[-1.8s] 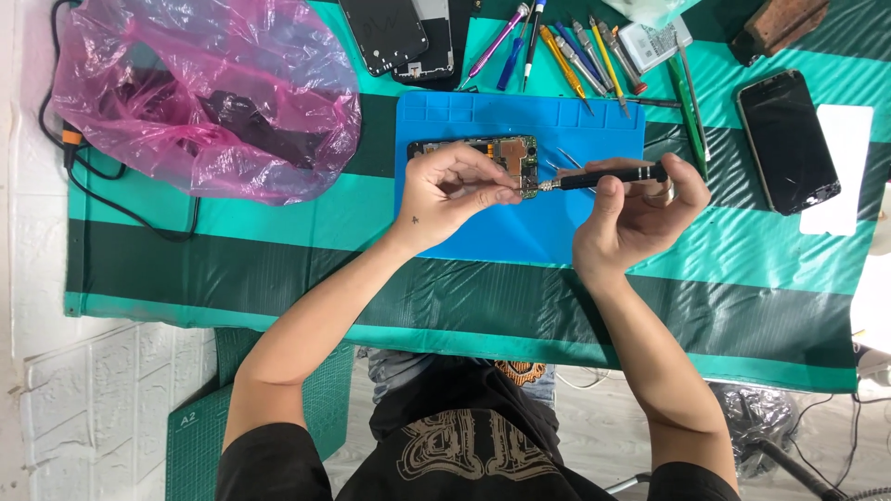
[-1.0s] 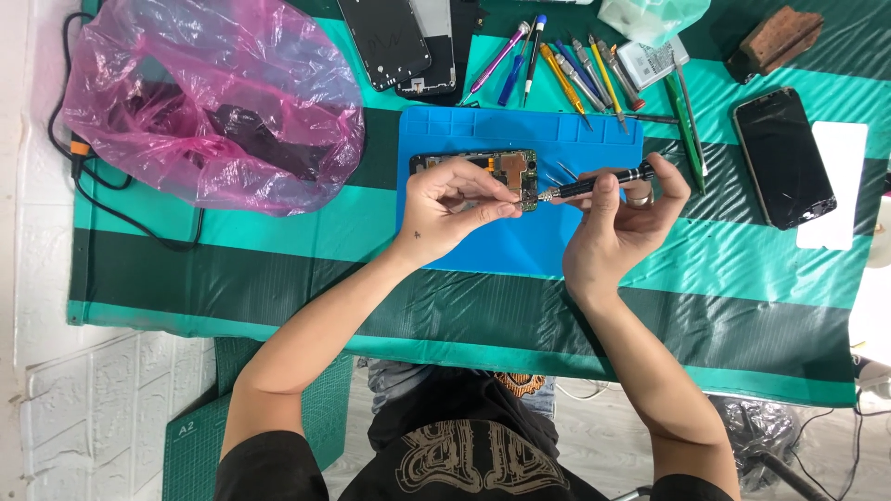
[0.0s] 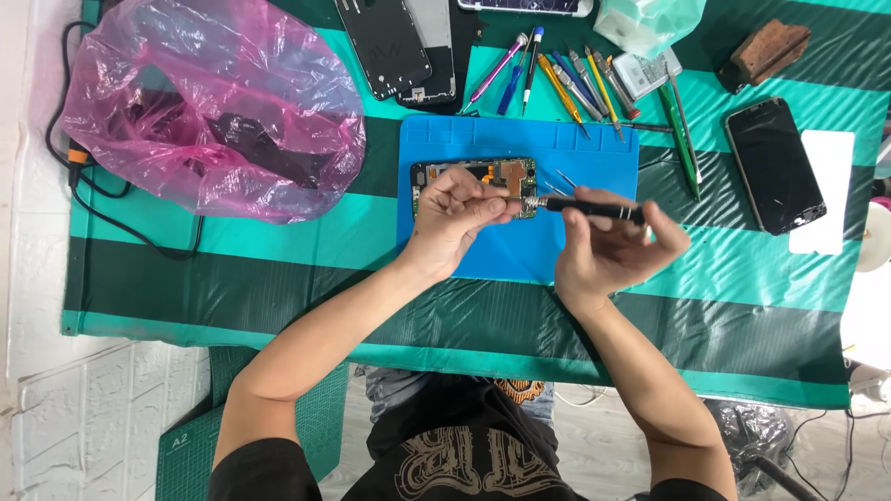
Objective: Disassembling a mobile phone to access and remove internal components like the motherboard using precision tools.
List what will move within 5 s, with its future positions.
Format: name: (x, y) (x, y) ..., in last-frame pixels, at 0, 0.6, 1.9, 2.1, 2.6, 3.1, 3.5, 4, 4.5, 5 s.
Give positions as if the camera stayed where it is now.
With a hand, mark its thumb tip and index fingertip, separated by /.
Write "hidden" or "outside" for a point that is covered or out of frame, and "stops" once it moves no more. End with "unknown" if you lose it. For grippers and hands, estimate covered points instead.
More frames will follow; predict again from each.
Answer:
black precision screwdriver: (588, 209) (590, 202) (592, 184) (591, 187) (589, 199) (581, 205) (574, 208) (573, 211) (546, 228) (547, 216)
left hand: (500, 206)/(484, 195) (513, 210)/(497, 200) (517, 223)/(506, 196) (514, 220)/(501, 195) (513, 212)/(508, 209) (511, 204)/(509, 213) stops
right hand: (572, 214)/(651, 207) (551, 208)/(665, 191) (559, 199)/(664, 162) (554, 204)/(658, 166) (552, 215)/(661, 176) (542, 218)/(639, 182) (541, 219)/(630, 187) (542, 221)/(628, 193) (518, 229)/(558, 230) (526, 221)/(578, 207)

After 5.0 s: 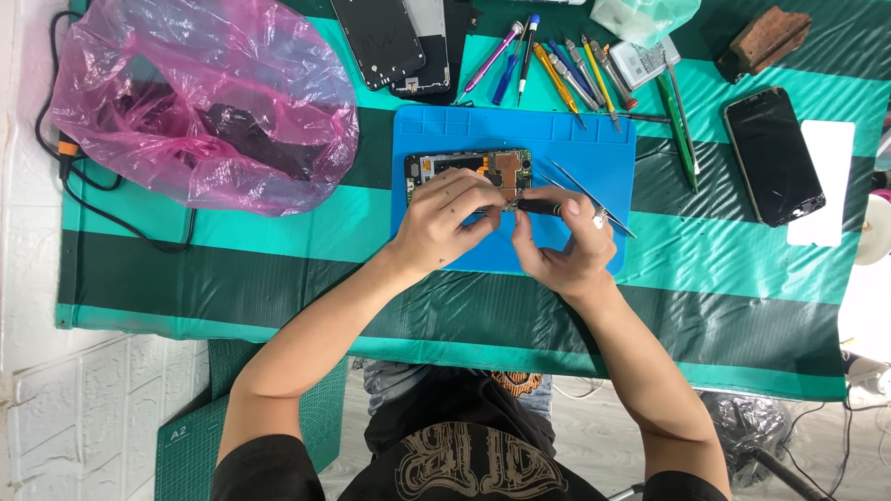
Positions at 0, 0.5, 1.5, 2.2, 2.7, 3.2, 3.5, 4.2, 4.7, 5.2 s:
black precision screwdriver: (540, 206) (560, 192) (565, 169) (564, 167) (565, 167) (564, 167) (563, 167) (560, 166) (549, 168) (549, 168)
left hand: (500, 194)/(507, 204) (506, 196)/(514, 197) (487, 198)/(484, 194) (490, 206)/(492, 194) (491, 207)/(495, 194) (492, 210)/(492, 193) (494, 207)/(498, 193) (492, 201)/(484, 189) (484, 194)/(494, 171) (482, 198)/(486, 147)
right hand: (519, 212)/(570, 196) (534, 202)/(610, 172) (539, 182)/(610, 135) (538, 181)/(611, 133) (541, 179)/(614, 132) (542, 180)/(612, 132) (538, 181)/(610, 132) (540, 180)/(606, 133) (533, 183)/(593, 138) (532, 184)/(594, 137)

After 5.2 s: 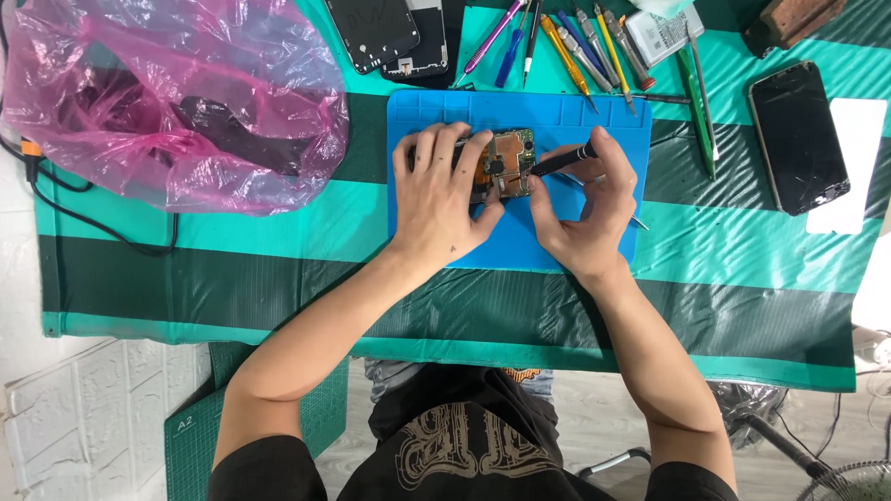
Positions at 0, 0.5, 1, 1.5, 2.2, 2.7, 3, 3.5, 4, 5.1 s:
black precision screwdriver: (560, 161) (562, 161) (563, 162) (542, 169) (514, 179) (513, 172) (513, 170) (519, 175) (507, 178) (509, 176)
right hand: (540, 177)/(611, 128) (541, 180)/(611, 135) (541, 181)/(613, 134) (526, 182)/(580, 138) (511, 189)/(519, 169) (506, 183)/(522, 154) (508, 178)/(522, 151) (502, 174)/(519, 148) (500, 181)/(501, 160) (496, 178)/(507, 156)

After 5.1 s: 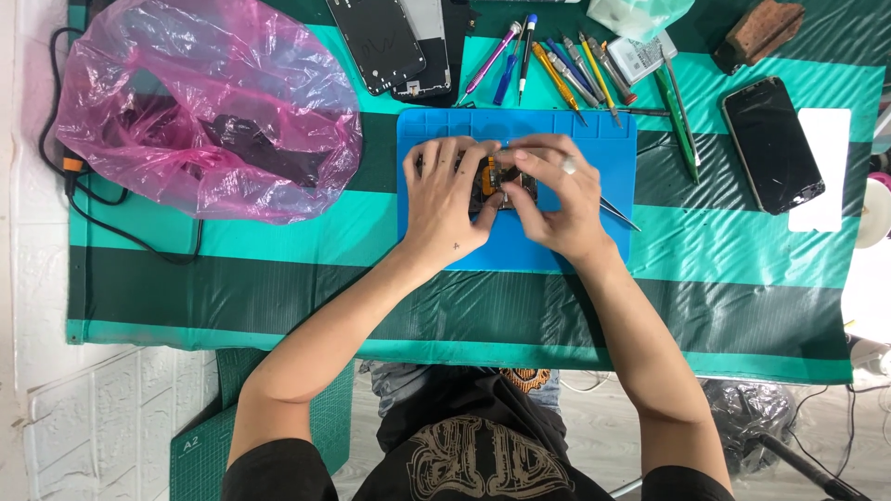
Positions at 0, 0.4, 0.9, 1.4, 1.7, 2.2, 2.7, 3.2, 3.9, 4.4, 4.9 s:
black precision screwdriver: (510, 173) (510, 174) (510, 174) (514, 174) (508, 176) (505, 179) (503, 178) (503, 177) (603, 129) (581, 156) (588, 150)
left hand: (497, 195)/(498, 149) (497, 197)/(497, 150) (495, 198)/(496, 150) (496, 196)/(497, 149) (495, 196)/(497, 150) (497, 193)/(497, 151) (496, 195)/(495, 156) (497, 192)/(494, 156) (488, 227)/(506, 149) (474, 223)/(493, 125) (498, 203)/(459, 101)
right hand: (497, 176)/(507, 154) (497, 179)/(512, 155) (496, 176)/(514, 156) (497, 178)/(524, 151) (496, 182)/(516, 160) (499, 185)/(505, 166) (498, 182)/(502, 164) (498, 181)/(505, 167) (613, 141)/(618, 112) (582, 158)/(570, 143) (560, 161)/(552, 149)

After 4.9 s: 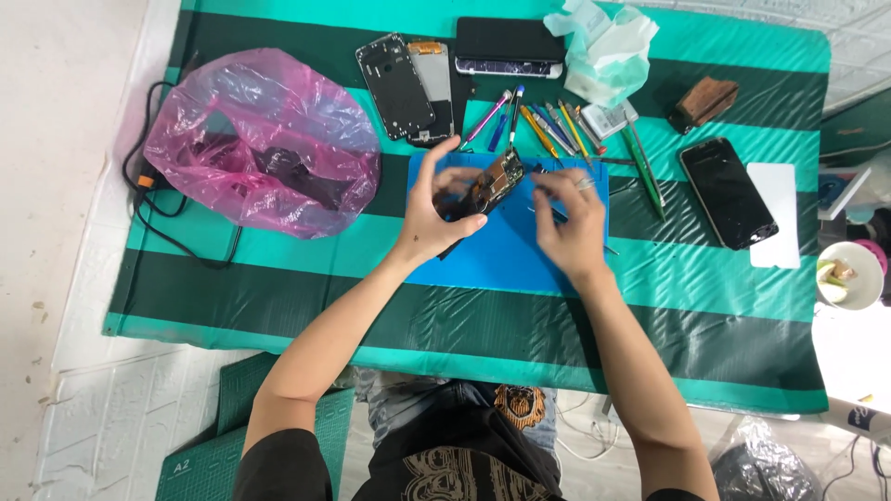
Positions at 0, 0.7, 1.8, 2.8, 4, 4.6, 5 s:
opened smartphone with exposed motherboard: (480, 198) (476, 191) (493, 159) (491, 149) (507, 139) (524, 149) (524, 155)
left hand: (486, 220)/(456, 138) (472, 192)/(463, 151) (466, 174)/(471, 179) (467, 171)/(467, 157) (480, 193)/(468, 143) (488, 199)/(481, 148) (489, 204)/(482, 152)
right hand: (538, 189)/(531, 178) (452, 252)/(492, 177) (462, 214)/(496, 157) (518, 199)/(514, 178) (529, 195)/(524, 178) (540, 188)/(540, 174) (540, 194)/(542, 182)

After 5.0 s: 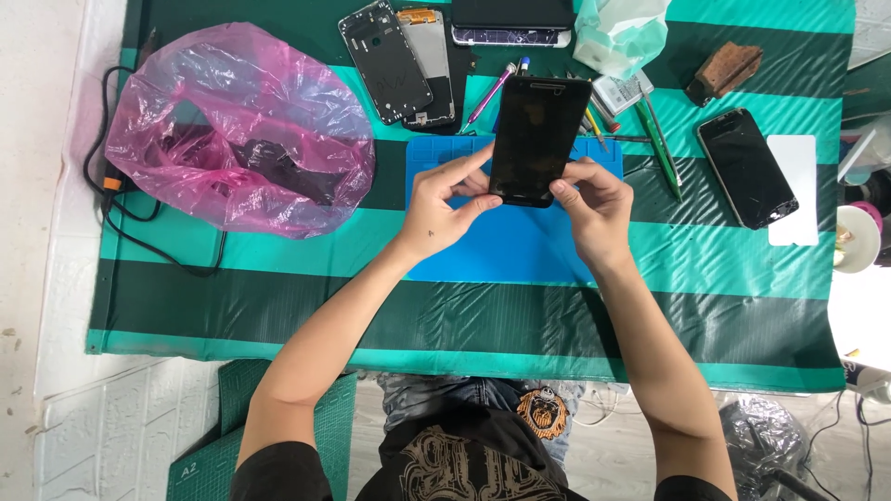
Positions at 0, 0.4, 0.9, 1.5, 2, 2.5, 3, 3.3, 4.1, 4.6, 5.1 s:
opened smartphone with exposed motherboard: (536, 141) (505, 162) (495, 185) (496, 189) (513, 202) (516, 207) (517, 206) (518, 203) (511, 213) (504, 207) (507, 216)
left hand: (499, 197)/(492, 142) (477, 174)/(448, 119) (470, 185)/(474, 164) (457, 170)/(467, 167) (489, 186)/(494, 184) (497, 200)/(502, 196) (497, 198)/(503, 192) (494, 191)/(504, 188) (496, 205)/(499, 172) (471, 176)/(478, 175) (488, 203)/(487, 195)
right hand: (552, 182)/(554, 169) (537, 192)/(540, 184) (529, 196)/(524, 193) (527, 205)/(522, 198) (521, 207)/(523, 200) (525, 210)/(526, 213) (527, 208)/(529, 211) (524, 207)/(527, 205) (526, 220)/(523, 220) (534, 207)/(535, 206) (537, 220)/(541, 201)

